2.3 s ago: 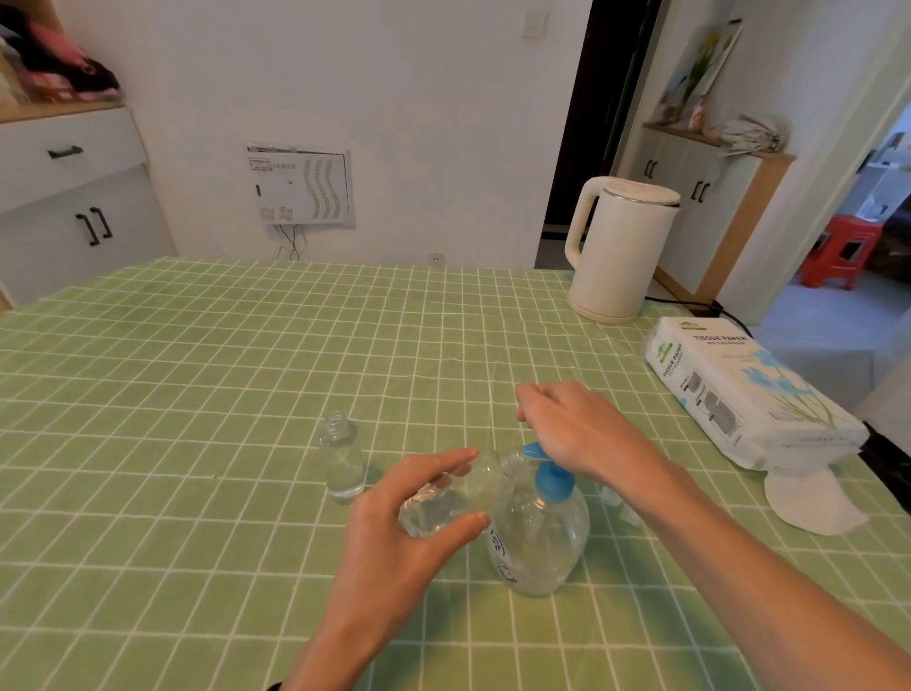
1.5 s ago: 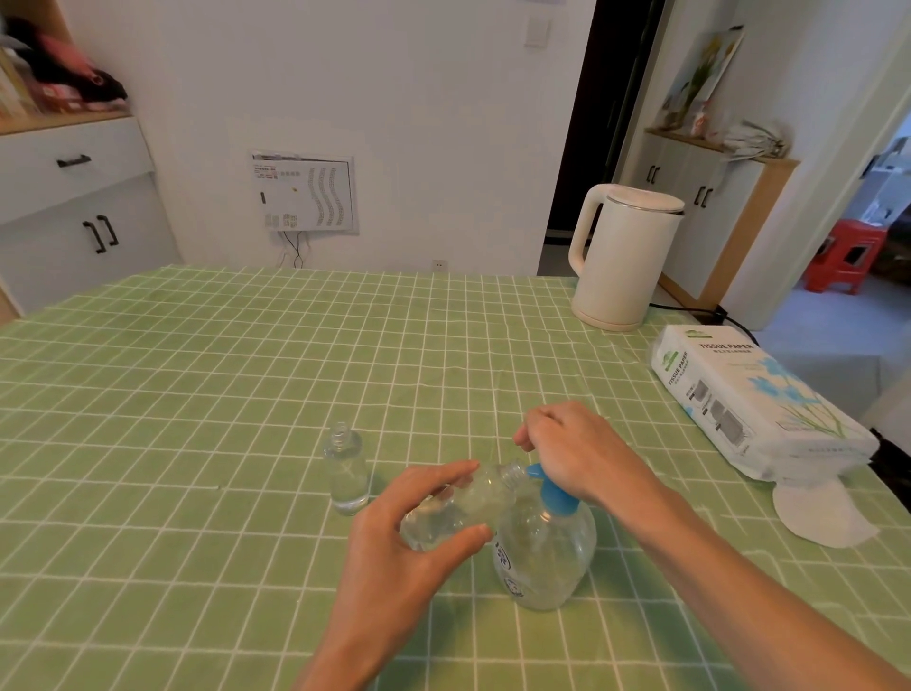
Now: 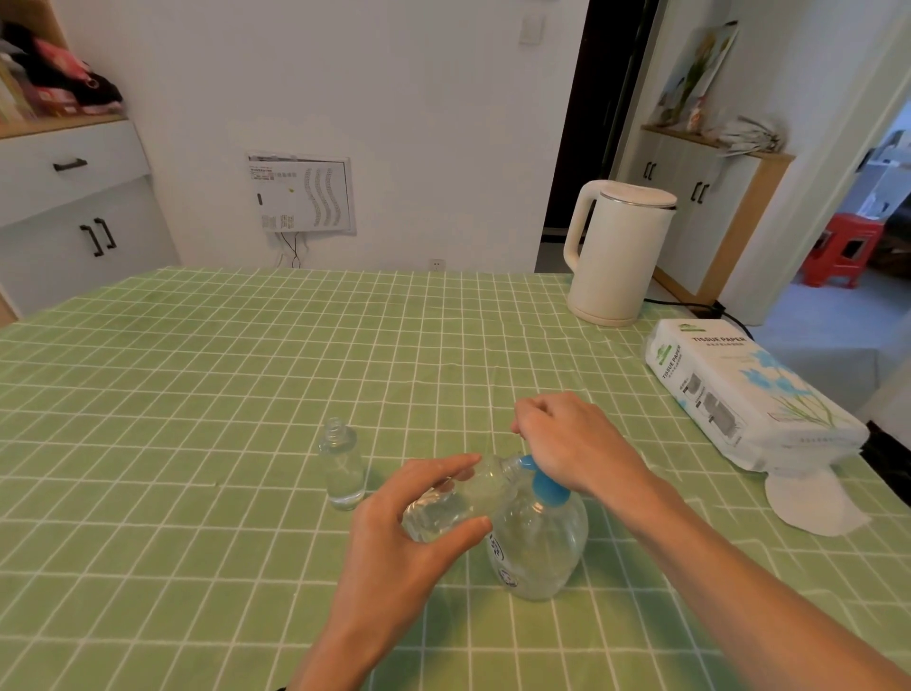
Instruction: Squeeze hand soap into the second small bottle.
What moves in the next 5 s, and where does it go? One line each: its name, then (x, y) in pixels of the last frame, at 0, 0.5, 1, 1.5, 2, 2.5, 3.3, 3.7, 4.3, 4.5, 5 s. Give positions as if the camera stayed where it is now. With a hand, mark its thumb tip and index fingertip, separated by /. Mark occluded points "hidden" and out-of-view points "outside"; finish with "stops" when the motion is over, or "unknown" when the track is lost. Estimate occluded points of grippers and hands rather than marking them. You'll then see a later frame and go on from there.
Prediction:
right hand: (522, 402)/(519, 433) (553, 409)/(508, 478) (551, 449)/(553, 503) (558, 430)/(525, 513) (564, 430)/(507, 501) (551, 444)/(543, 510) (563, 430)/(513, 507) (547, 450)/(513, 506) (551, 454)/(513, 505) (562, 434)/(522, 510) (549, 451)/(529, 509)

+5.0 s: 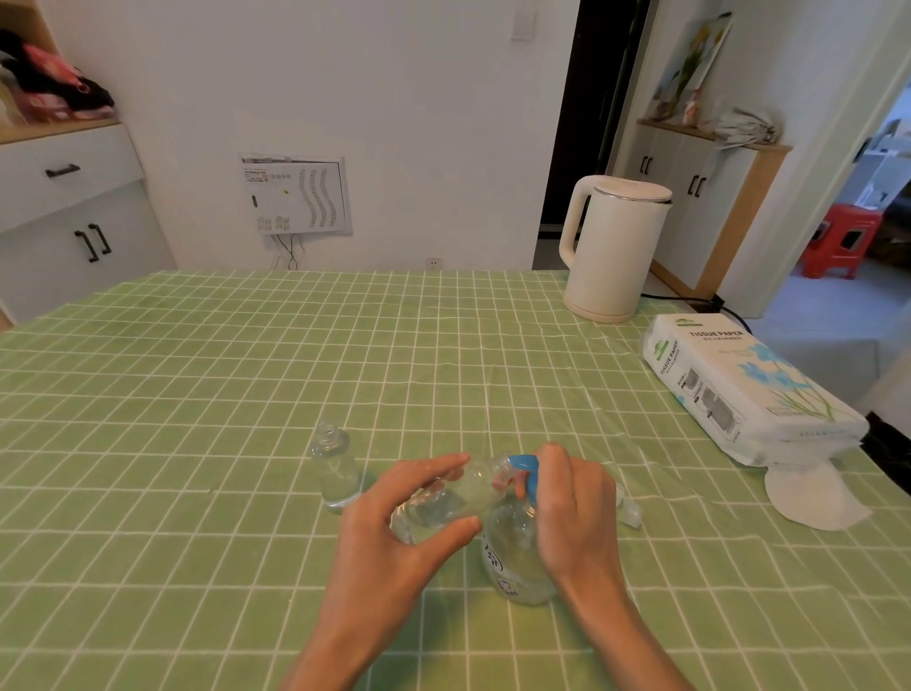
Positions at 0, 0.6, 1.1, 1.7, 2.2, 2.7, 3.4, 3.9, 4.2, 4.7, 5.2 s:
right hand: (543, 451)/(525, 510) (545, 451)/(521, 515) (554, 333)/(516, 368) (527, 355)/(523, 396) (521, 350)/(525, 397) (512, 378)/(502, 418) (518, 375)/(519, 417) (513, 381)/(502, 417) (510, 362)/(514, 401) (514, 372)/(516, 416) (514, 379)/(515, 416)

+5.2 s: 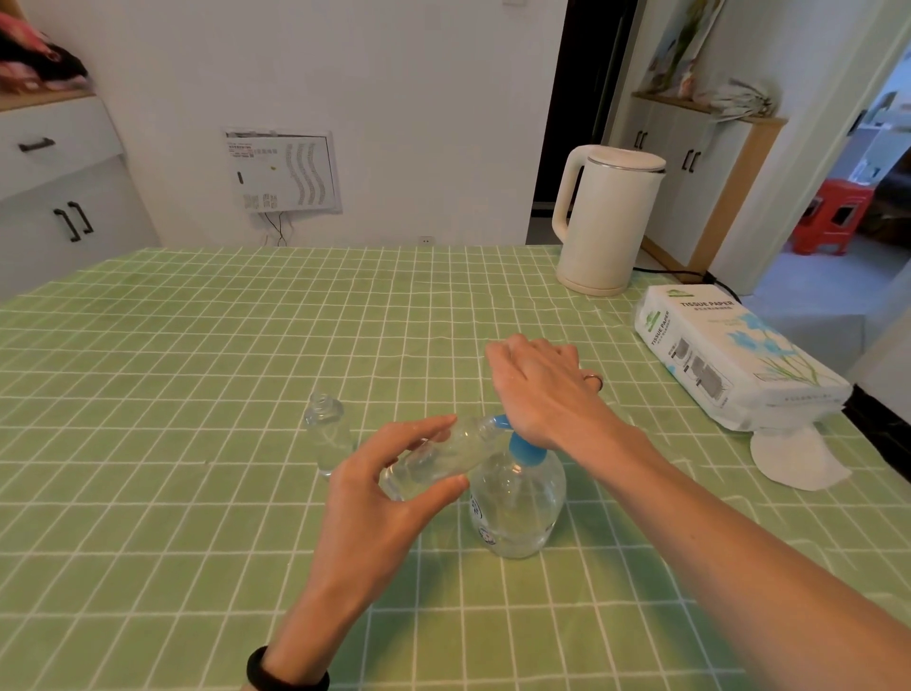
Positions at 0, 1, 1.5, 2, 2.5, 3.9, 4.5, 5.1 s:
right hand: (507, 347)/(508, 382) (513, 326)/(504, 359) (509, 332)/(499, 362) (508, 346)/(497, 371) (515, 345)/(508, 370) (557, 374)/(484, 431) (533, 411)/(505, 463) (535, 403)/(487, 460)

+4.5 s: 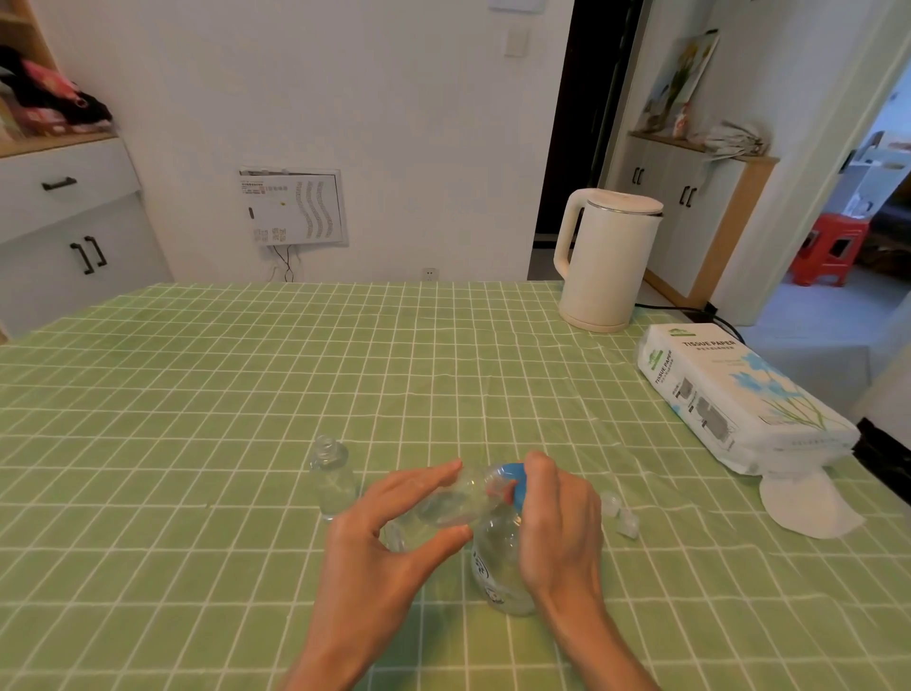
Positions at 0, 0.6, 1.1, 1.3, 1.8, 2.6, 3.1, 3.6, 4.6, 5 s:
left hand: (474, 543)/(465, 469) (472, 540)/(461, 466) (467, 540)/(457, 467) (468, 541)/(459, 467) (467, 541)/(457, 466) (469, 542)/(459, 468) (466, 542)/(457, 468) (468, 541)/(459, 467) (470, 537)/(449, 480) (471, 543)/(457, 487)
right hand: (537, 461)/(510, 513) (540, 453)/(492, 512) (548, 449)/(482, 495) (539, 456)/(506, 521) (538, 446)/(493, 519) (538, 446)/(494, 518) (544, 449)/(484, 502) (533, 461)/(496, 516) (538, 450)/(495, 519) (534, 466)/(509, 519)

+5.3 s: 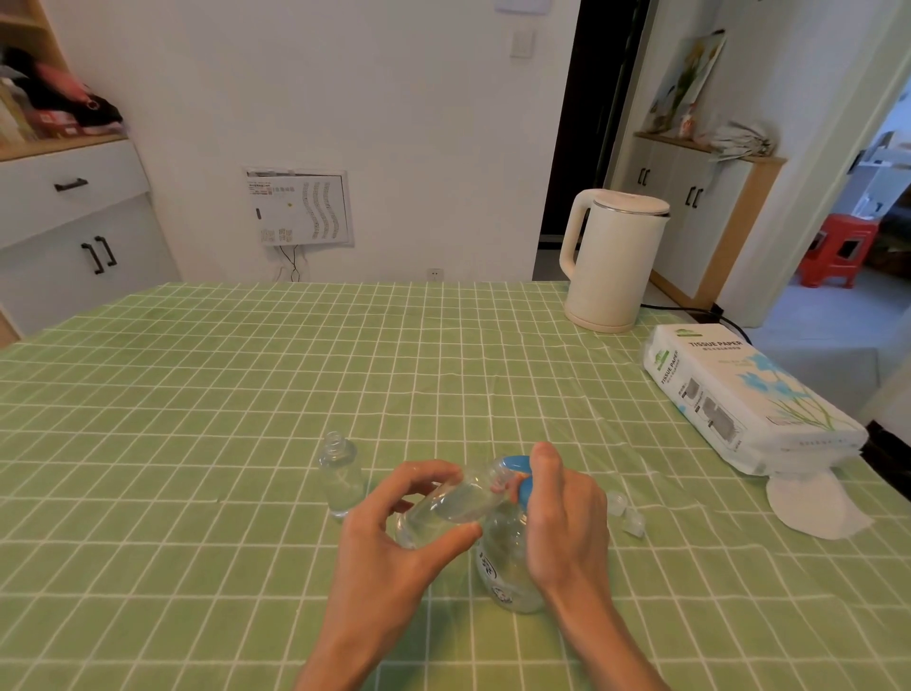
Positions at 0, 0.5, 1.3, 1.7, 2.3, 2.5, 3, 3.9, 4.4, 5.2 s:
right hand: (544, 445)/(500, 514) (541, 459)/(508, 517) (552, 447)/(491, 503) (539, 463)/(499, 506) (540, 457)/(496, 504) (548, 450)/(496, 511) (543, 459)/(498, 513) (545, 448)/(497, 514) (542, 466)/(505, 512) (543, 457)/(507, 519)

